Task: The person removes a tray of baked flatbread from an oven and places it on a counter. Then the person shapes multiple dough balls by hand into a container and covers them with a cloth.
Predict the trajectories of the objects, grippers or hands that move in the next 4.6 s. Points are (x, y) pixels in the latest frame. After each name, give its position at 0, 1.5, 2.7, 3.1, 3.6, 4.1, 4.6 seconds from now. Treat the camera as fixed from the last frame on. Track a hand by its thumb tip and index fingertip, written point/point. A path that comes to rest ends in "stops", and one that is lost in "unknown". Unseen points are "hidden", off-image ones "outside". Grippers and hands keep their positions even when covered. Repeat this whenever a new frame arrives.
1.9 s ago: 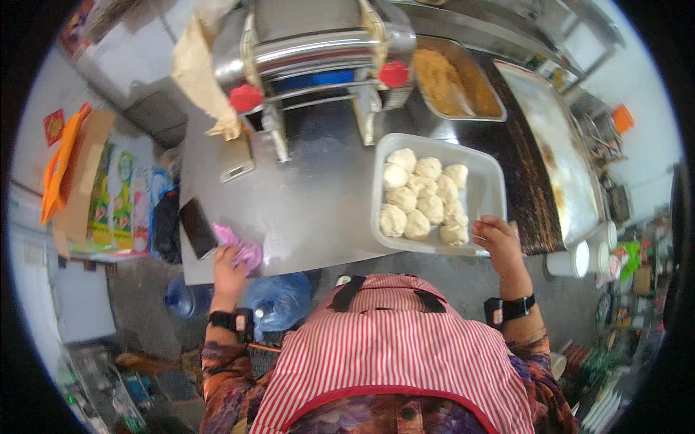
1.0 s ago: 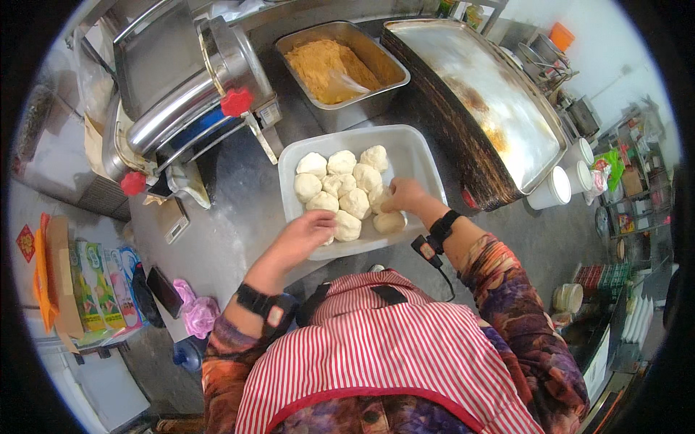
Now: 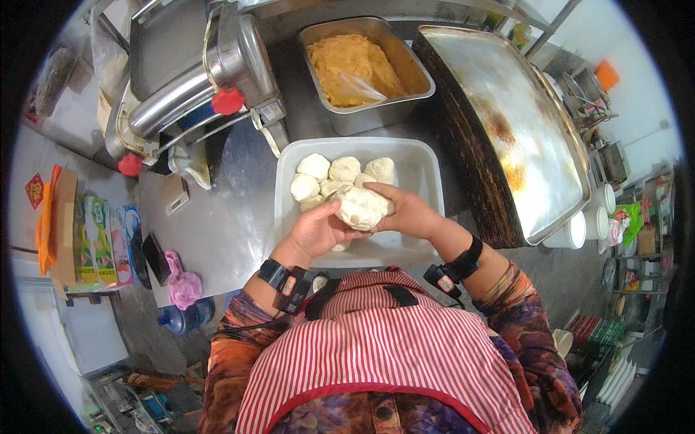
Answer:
dough ball: (362, 207) (277, 205) (304, 216) (400, 191) stops
dough ball: (381, 239) (381, 239) (381, 239) (381, 239) (401, 224) (331, 226) (307, 221)
left hand: (341, 202)/(358, 192) (283, 200)/(288, 180) (305, 222)/(309, 194) (309, 209)/(316, 182) (317, 209)/(327, 201) (338, 227)/(349, 206) (314, 215)/(324, 194)
right hand: (371, 230)/(364, 186) (287, 223)/(273, 183) (304, 226)/(312, 203) (406, 204)/(408, 181) (408, 220)/(414, 202) (326, 253)/(339, 196) (315, 233)/(314, 203)

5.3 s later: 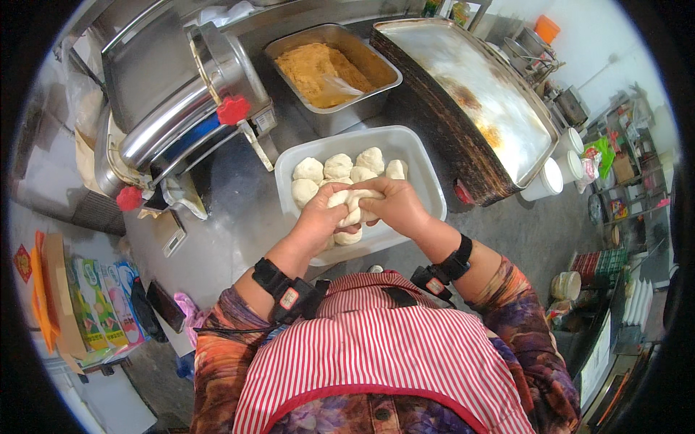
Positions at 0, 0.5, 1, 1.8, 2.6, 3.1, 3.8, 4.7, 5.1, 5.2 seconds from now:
dough ball: (351, 204) (380, 203) (406, 207) stops
dough ball: (370, 161) (370, 161) (370, 161) (350, 178) (325, 209) (320, 203) (332, 205) (357, 195) stops
left hand: (349, 205)/(354, 190) (362, 188)/(382, 187) (329, 198)/(345, 187) (327, 179)/(351, 184) (311, 217)/(321, 191) (310, 207)/(315, 187) (324, 188)/(343, 185) (353, 187)/(356, 180) (350, 189)/(349, 183) (346, 187)/(346, 180)
right hand: (362, 205)/(355, 190) (388, 205)/(376, 190) (406, 178)/(399, 171) (369, 194)/(366, 187) (361, 224)/(344, 190) (329, 210)/(315, 187) (335, 208)/(327, 186) (365, 194)/(355, 180) (386, 185)/(381, 163) (393, 189)/(388, 167)

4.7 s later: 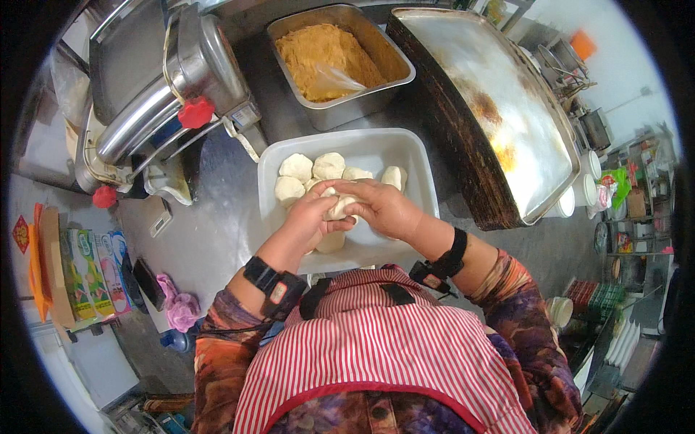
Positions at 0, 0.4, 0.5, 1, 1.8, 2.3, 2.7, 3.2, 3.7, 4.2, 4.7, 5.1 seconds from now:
dough ball: (340, 205) (339, 203) (338, 201) (355, 187) (369, 166) stops
dough ball: (357, 175) (357, 175) (357, 175) (347, 174) (331, 174) (308, 183) (322, 200) (318, 207) (318, 221) (315, 213) (321, 214) (329, 220)
left hand: (337, 195)/(344, 185) (335, 196)/(337, 187) (331, 193)/(334, 184) (350, 197)/(350, 176) (326, 176)/(329, 163) (289, 172)/(304, 163) (308, 199)/(318, 178) (313, 201)/(320, 184) (315, 226)/(328, 198) (306, 214)/(319, 194) (316, 220)/(325, 197) (322, 226)/(335, 201)
right hand: (349, 206)/(341, 189) (379, 194)/(377, 167) (387, 197)/(386, 171) (372, 197)/(363, 171) (384, 199)/(370, 173) (394, 225)/(392, 212) (360, 213)/(360, 183) (329, 207)/(318, 186) (313, 226)/(320, 185) (313, 236)/(314, 193) (324, 229)/(319, 201) (331, 230)/(328, 199)

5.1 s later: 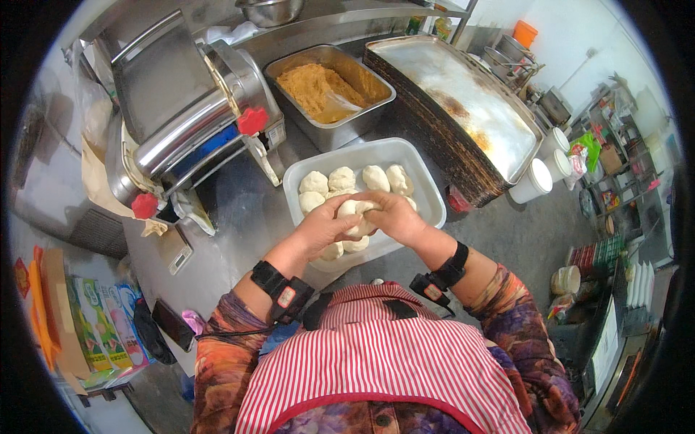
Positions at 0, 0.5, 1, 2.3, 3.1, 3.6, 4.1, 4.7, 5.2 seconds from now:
dough ball: (357, 215) (359, 225) (373, 207) hidden hidden hidden hidden (404, 208) (404, 208)
dough ball: hidden hidden hidden (360, 220) (344, 208) (335, 203) (332, 208) (344, 211) (373, 205)
left hand: (355, 217)/(358, 199) (359, 218)/(358, 208) (370, 217)/(364, 200) (357, 256)/(355, 246) (347, 211)/(346, 191) (332, 204)/(343, 188) (327, 205)/(328, 188) (344, 208)/(353, 194) (358, 205)/(349, 195)
right hand: (362, 221)/(353, 198) (364, 224)/(353, 210) (412, 210)/(408, 206) (362, 219)/(361, 210) (347, 212)/(340, 193) (341, 210)/(327, 188) (334, 210)/(333, 181) (345, 225)/(337, 199) (379, 214)/(368, 198)

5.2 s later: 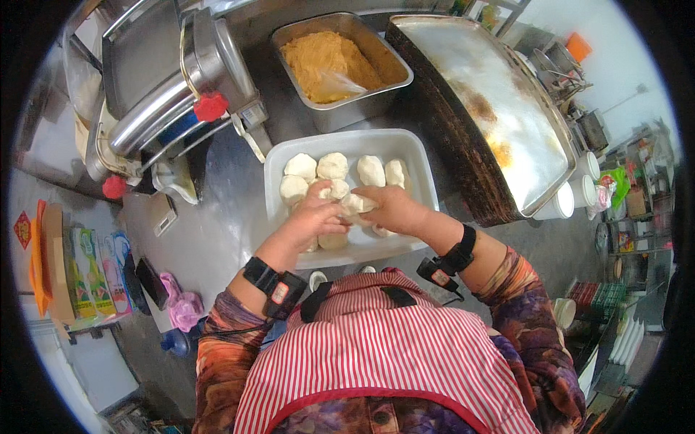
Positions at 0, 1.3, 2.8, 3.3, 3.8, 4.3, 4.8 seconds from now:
dough ball: (357, 204) (360, 220) stops
dough ball: (332, 239) (317, 214) (312, 202) (308, 211) (318, 212) (331, 224) (344, 230)
left hand: (338, 202)/(335, 187) (307, 213)/(314, 197) (303, 206)/(315, 187) (306, 200)/(318, 199) (309, 198)/(328, 187) (340, 236)/(337, 216) (350, 259)/(342, 235)
right hand: (362, 216)/(356, 193) (373, 211)/(362, 183) (318, 200)/(315, 178) (316, 218)/(312, 195) (319, 204)/(323, 190) (375, 187)/(375, 164) (364, 229)/(352, 213)

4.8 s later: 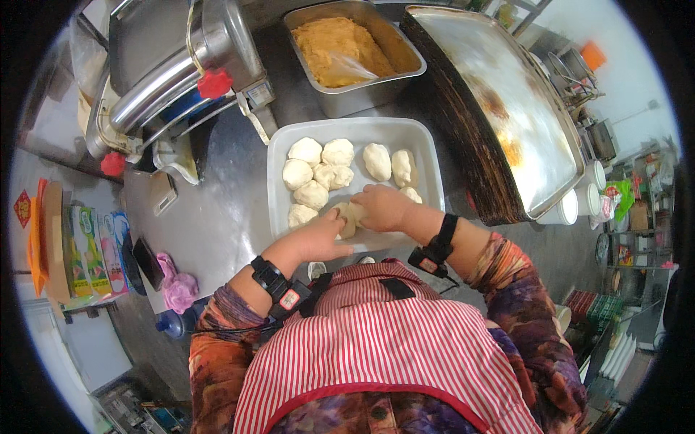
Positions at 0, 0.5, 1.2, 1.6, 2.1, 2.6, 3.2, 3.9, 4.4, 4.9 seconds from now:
dough ball: (338, 152) (338, 152) (322, 164) (340, 135) (306, 173) (284, 175) (287, 181) (282, 193) (281, 190) (288, 192)
left hand: (350, 249)/(344, 223) (350, 252)/(343, 217) (348, 234)/(342, 205) (346, 202)/(345, 186) (310, 178)/(316, 153) (277, 172)/(305, 158) (288, 186)/(302, 155) (279, 180)/(301, 172) (289, 194)/(301, 169) (302, 186)/(309, 171)
right hand: (366, 219)/(356, 202) (386, 175)/(376, 163) (331, 175)/(335, 159) (354, 141)/(354, 124) (311, 187)/(308, 153) (305, 185)/(292, 156) (293, 180)/(298, 147) (302, 186)/(293, 166) (291, 200)/(292, 162) (292, 205)/(292, 171)

